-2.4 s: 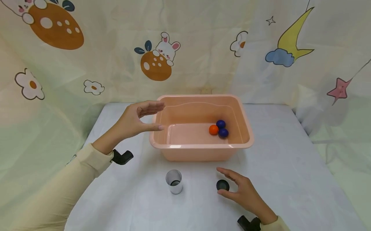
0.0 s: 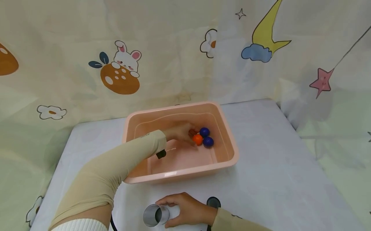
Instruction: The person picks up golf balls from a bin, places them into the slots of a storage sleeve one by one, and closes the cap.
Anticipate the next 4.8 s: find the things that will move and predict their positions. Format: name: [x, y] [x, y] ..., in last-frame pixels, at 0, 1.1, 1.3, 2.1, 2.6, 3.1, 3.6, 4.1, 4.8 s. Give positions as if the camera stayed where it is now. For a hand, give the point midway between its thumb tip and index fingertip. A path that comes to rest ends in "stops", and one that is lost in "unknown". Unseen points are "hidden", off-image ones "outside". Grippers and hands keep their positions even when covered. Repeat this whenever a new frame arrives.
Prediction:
orange golf ball: [198, 139] [197, 141] [196, 140] [194, 137] [196, 135] [198, 136] [201, 135] [210, 150] [219, 165]
clear plastic storage sleeve: [159, 215] [179, 206] [188, 201] [214, 196] [229, 189] [233, 188] [234, 187] [233, 188] [230, 190]
left hand: [200, 141] [199, 143] [198, 143] [197, 142] [200, 137] [202, 138] [205, 139] [215, 152] [224, 168]
right hand: [160, 217] [182, 210] [190, 207] [217, 202] [232, 197] [236, 196] [238, 195] [239, 196] [237, 200]

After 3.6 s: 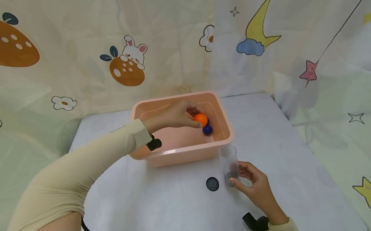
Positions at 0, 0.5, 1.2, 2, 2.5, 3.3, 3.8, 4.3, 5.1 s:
orange golf ball: [201, 120] [208, 131] [216, 143] [231, 180] [232, 181] [235, 182] stops
left hand: [204, 122] [213, 132] [220, 144] [224, 141] [219, 121] [213, 112] [212, 119] [212, 126] [214, 134]

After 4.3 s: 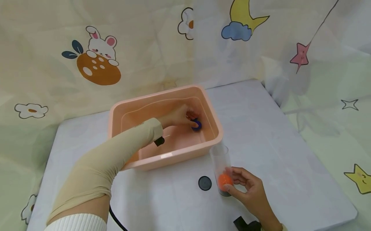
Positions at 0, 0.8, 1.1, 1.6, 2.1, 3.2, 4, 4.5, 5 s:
blue golf ball: [197, 126] [199, 129] [199, 130] [197, 128] [195, 125] [189, 120] [188, 119] [188, 122] [192, 130]
left hand: [200, 122] [202, 131] [202, 132] [203, 130] [202, 126] [194, 121] [193, 120] [193, 123] [198, 131]

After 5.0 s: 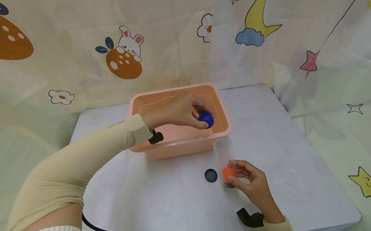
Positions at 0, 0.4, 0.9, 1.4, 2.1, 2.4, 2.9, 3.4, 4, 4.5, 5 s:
blue golf ball: [206, 121] [211, 128] [217, 139] [221, 154] [224, 164] [224, 165] [227, 164] stops
left hand: [211, 122] [216, 130] [222, 141] [222, 145] [219, 124] [218, 114] [212, 103] [211, 101] [209, 106] [208, 109] [209, 113]

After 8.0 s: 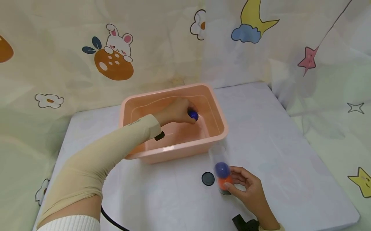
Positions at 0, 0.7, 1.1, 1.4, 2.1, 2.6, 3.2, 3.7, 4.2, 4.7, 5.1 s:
blue golf ball: [222, 170] [221, 170] [221, 171] [221, 171] [220, 170] [220, 171] [219, 172] [221, 174] [224, 176] [225, 178] [227, 180]
blue golf ball: [193, 115] [192, 115] [192, 114] [191, 116] [194, 123] [199, 135] [210, 150] [218, 160] [222, 162] [225, 165] [228, 166]
clear plastic storage sleeve: [221, 169] [220, 170] [220, 170] [220, 169] [220, 170] [219, 170] [219, 171] [221, 173] [224, 174] [225, 175] [227, 176]
left hand: [198, 118] [197, 118] [197, 117] [197, 117] [201, 124] [205, 137] [216, 152] [221, 158] [216, 149] [212, 164] [211, 174]
right hand: [226, 177] [225, 178] [224, 178] [226, 178] [225, 178] [224, 178] [224, 179] [227, 180] [228, 181] [229, 183] [230, 184]

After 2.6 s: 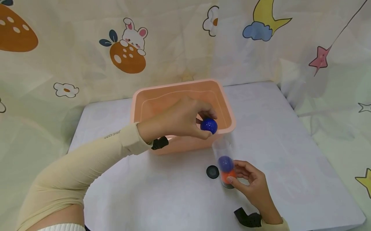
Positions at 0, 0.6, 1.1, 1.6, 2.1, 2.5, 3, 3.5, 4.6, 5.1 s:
orange golf ball: [229, 176] [229, 178] [230, 179] [232, 180] [231, 181] [231, 182] [230, 182] [226, 179] [189, 177] hidden
blue golf ball: [226, 164] [226, 165] [228, 167] [230, 169] [231, 171] [233, 173] [232, 172] [227, 170] hidden hidden
blue golf ball: [209, 126] [218, 142] [225, 153] [228, 156] [232, 159] [234, 160] [234, 160] [229, 158] [191, 161] [182, 161]
clear plastic storage sleeve: [225, 163] [225, 164] [227, 166] [230, 168] [231, 169] [233, 169] [233, 170] [228, 167] [191, 167] [182, 167]
round black cap: [213, 172] [213, 172] [213, 172] [213, 172] [213, 172] [213, 172] [212, 171] [208, 170] [168, 167] [156, 166]
left hand: [215, 129] [224, 144] [229, 149] [225, 141] [219, 157] [218, 167] [215, 173] [211, 173] [172, 169] [161, 166]
right hand: [230, 171] [231, 172] [233, 173] [234, 174] [235, 176] [236, 177] [236, 177] [230, 173] [192, 172] [184, 171]

